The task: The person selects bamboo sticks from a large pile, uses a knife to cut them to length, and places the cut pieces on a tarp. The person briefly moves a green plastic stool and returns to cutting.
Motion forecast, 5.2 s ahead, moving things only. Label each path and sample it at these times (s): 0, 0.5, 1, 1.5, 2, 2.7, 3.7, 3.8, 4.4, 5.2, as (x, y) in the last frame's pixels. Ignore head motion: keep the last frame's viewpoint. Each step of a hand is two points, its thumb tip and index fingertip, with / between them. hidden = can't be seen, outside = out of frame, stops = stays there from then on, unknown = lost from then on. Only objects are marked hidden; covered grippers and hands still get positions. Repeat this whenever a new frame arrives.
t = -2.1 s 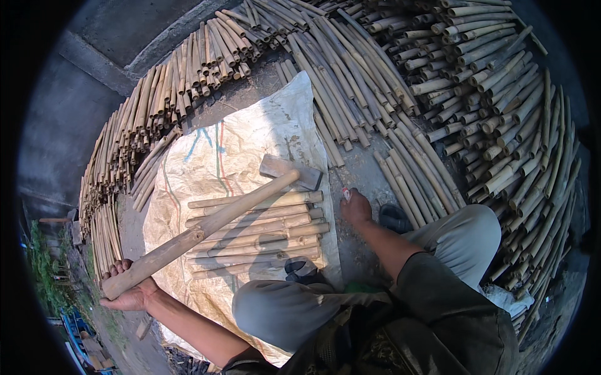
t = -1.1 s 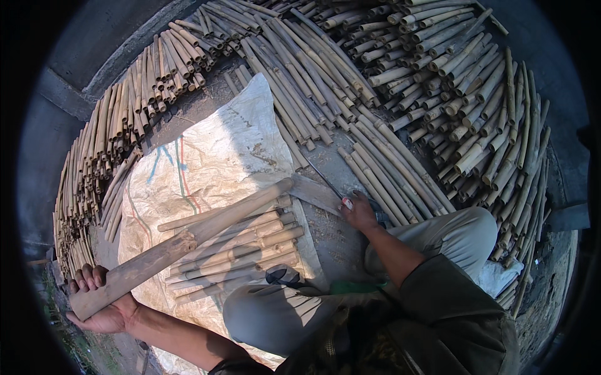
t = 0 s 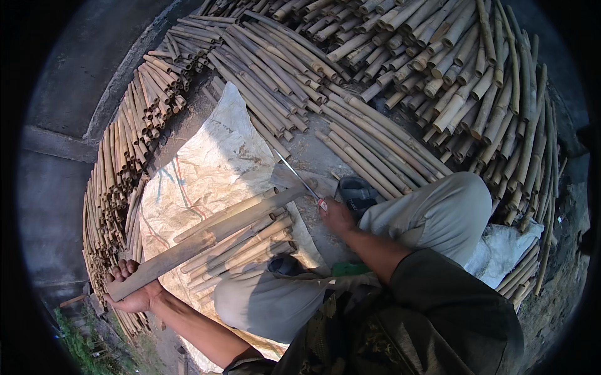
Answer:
red-handled knife: (304, 184) (306, 180) (308, 181) (317, 178) (308, 176) (315, 178) (315, 182) (311, 182) (313, 180) (314, 176)
thick bamboo stick: (207, 239) (211, 240) (207, 241) (205, 233) (201, 228) (203, 226) (211, 246) (210, 245) (212, 247) (224, 244)
left hand: (103, 294)/(110, 276) (105, 301)/(115, 286) (100, 297)/(110, 282) (95, 285)/(107, 272) (91, 280)/(103, 265) (91, 267)/(102, 253) (109, 304)/(114, 291) (110, 301)/(117, 290) (113, 284)/(119, 286) (202, 253)/(208, 254)
right hand: (324, 205)/(328, 202) (323, 208)/(325, 202) (324, 200)/(326, 195) (331, 202)/(336, 200) (324, 202)/(330, 198) (329, 203)/(333, 200) (329, 207)/(332, 203) (329, 205)/(332, 201) (334, 204)/(338, 199) (338, 193)/(345, 184)

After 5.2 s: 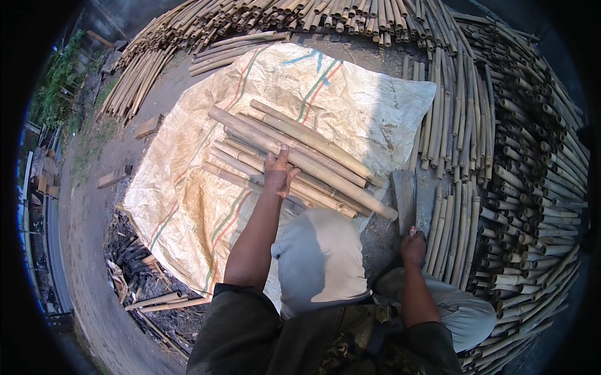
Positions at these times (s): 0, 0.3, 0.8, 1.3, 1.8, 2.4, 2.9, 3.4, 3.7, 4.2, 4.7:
thick bamboo stick: (302, 161) (278, 181) (285, 180) hidden hidden hidden hidden hidden hidden hidden hidden
pale brown bamboo stick: hidden hidden hidden (566, 232) (573, 245) (547, 239) (529, 250) (567, 293) (563, 289) stops
brown bamboo stick: hidden hidden hidden hidden hidden hidden hidden hidden hidden (561, 250) (566, 266)
left hand: (285, 146)/(276, 148) (248, 161)/(253, 170) (271, 168)/(269, 174) (283, 158)/(278, 163) (292, 147)/(285, 148) (498, 207)/(505, 188) (465, 245)/(472, 225) (451, 177)/(443, 172) (444, 183)/(439, 177) (433, 187)/(430, 177) (430, 187)/(431, 176)
right hand: (406, 235)/(414, 235) (425, 218)/(436, 219) (514, 227)/(519, 232) (535, 221)/(540, 221) (554, 234)/(559, 237) (514, 215)/(524, 197) (522, 228)/(516, 229) (564, 265)/(569, 269) (518, 251)/(523, 245) (531, 250)/(538, 242) (536, 282)/(539, 282)

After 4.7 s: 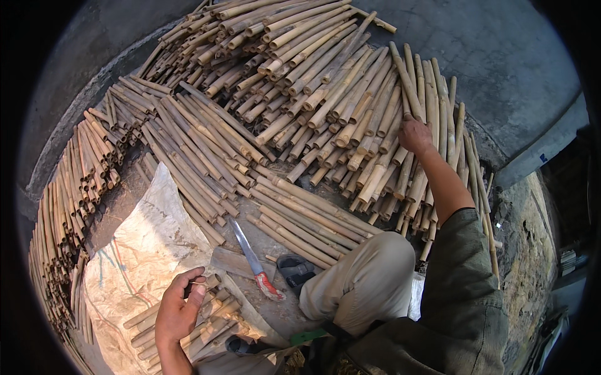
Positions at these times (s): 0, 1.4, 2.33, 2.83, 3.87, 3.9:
tan bamboo stick: hidden (371, 91) (377, 85) (352, 112) (129, 325) (130, 327)
left hand: (202, 289)/(200, 273) (206, 286)/(201, 272) (205, 287)/(201, 271) (191, 282)/(189, 264) unknown
right hand: (402, 134)/(404, 128) (353, 116)/(358, 104) (366, 99)/(364, 101) (339, 183)/(337, 179) (260, 280)/(267, 266) (259, 275)/(265, 262)

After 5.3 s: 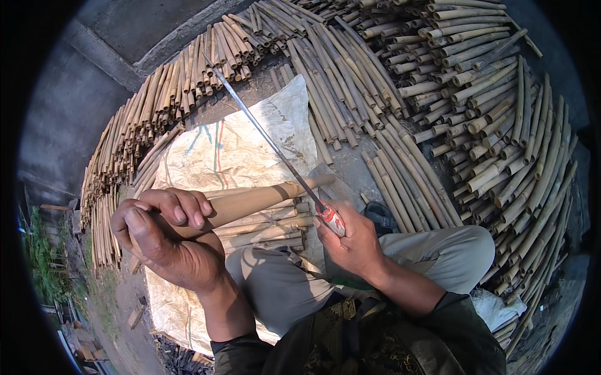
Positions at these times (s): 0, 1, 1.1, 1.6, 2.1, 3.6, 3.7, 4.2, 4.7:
red-handled knife: (286, 164) (286, 173) (296, 169) (321, 181) (285, 156) (295, 187) (265, 195) (298, 188) (289, 187)
tan bamboo stick: (249, 201) (245, 199) (249, 193) (241, 197) (233, 183) (244, 217) (245, 219) (248, 221) (251, 226)
left hand: (126, 215)/(144, 204) (124, 206)/(152, 201) (126, 188)/(156, 188) (115, 184)/(148, 178) (96, 191)/(158, 145) (101, 249)/(148, 253) (105, 263)/(150, 251) (105, 266)/(147, 267) (101, 281)/(141, 264)
right hand: (322, 229)/(326, 215) (322, 223)/(328, 211) (322, 217)/(328, 206) (339, 219)/(344, 210) (321, 216)/(327, 207) (316, 225)/(323, 221) (305, 235)/(310, 227) (313, 228)/(318, 221) (311, 233)/(317, 226)

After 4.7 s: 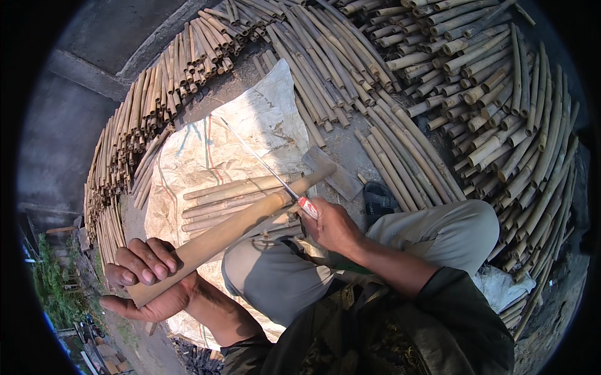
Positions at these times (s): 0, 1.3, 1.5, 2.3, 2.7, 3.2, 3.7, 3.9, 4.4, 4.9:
red-handled knife: (277, 178) (286, 177) (265, 180) (346, 179) stops
tan bamboo stick: (235, 228) (238, 222) (239, 213) (225, 210) (251, 227) hidden hidden hidden hidden hidden
grey bamboo stick: hidden hidden hidden hidden hidden (491, 14) (491, 14) (491, 14) (504, 20) (504, 30)
thin yellowish bamboo stick: hidden hidden hidden hidden hidden (481, 45) (497, 46) (500, 47) hidden hidden
left hand: (101, 303)/(132, 282) (92, 275)/(145, 297) (84, 267)/(134, 281) (209, 206)/(220, 203) (231, 224)/(218, 228) (228, 222)/(222, 217) (227, 215)/(222, 211) stops
right hand: (306, 223)/(311, 215) (317, 217)/(323, 211) (317, 220)/(321, 210) (349, 206)/(358, 188) (386, 122)/(398, 115) (446, 73)/(452, 78) (475, 64)/(485, 68) (468, 66)/(485, 57) (481, 52)/(478, 56) (524, 88)/(530, 85)

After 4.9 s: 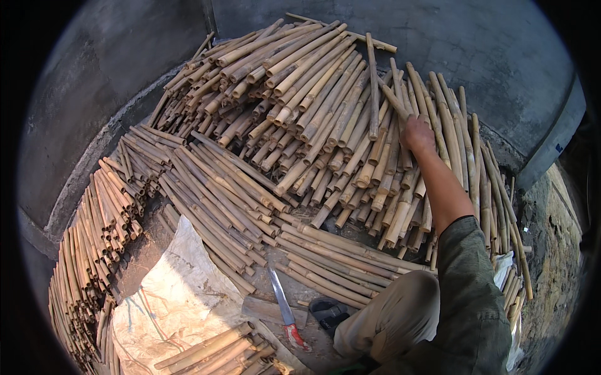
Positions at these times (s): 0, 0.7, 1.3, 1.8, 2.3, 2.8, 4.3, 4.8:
grey bamboo stick: (373, 86) (373, 86) (387, 75) (376, 97) stops
light yellow bamboo stick: hidden hidden (361, 92) (362, 102) (364, 94) (385, 101) (413, 116) (413, 116)
bamboo stick with a knot: hidden hidden hidden hidden hidden hidden (351, 105) (340, 160)
left hand: outside/(202, 374) outside outside outside outside outside outside (173, 344)/(172, 337)
right hand: (408, 132)/(413, 123) (335, 153)/(333, 132) (411, 115)/(418, 114) (354, 153)/(359, 133) (352, 143)/(357, 132) (383, 157)/(387, 158) (334, 142)/(342, 129) (322, 190)/(315, 207)

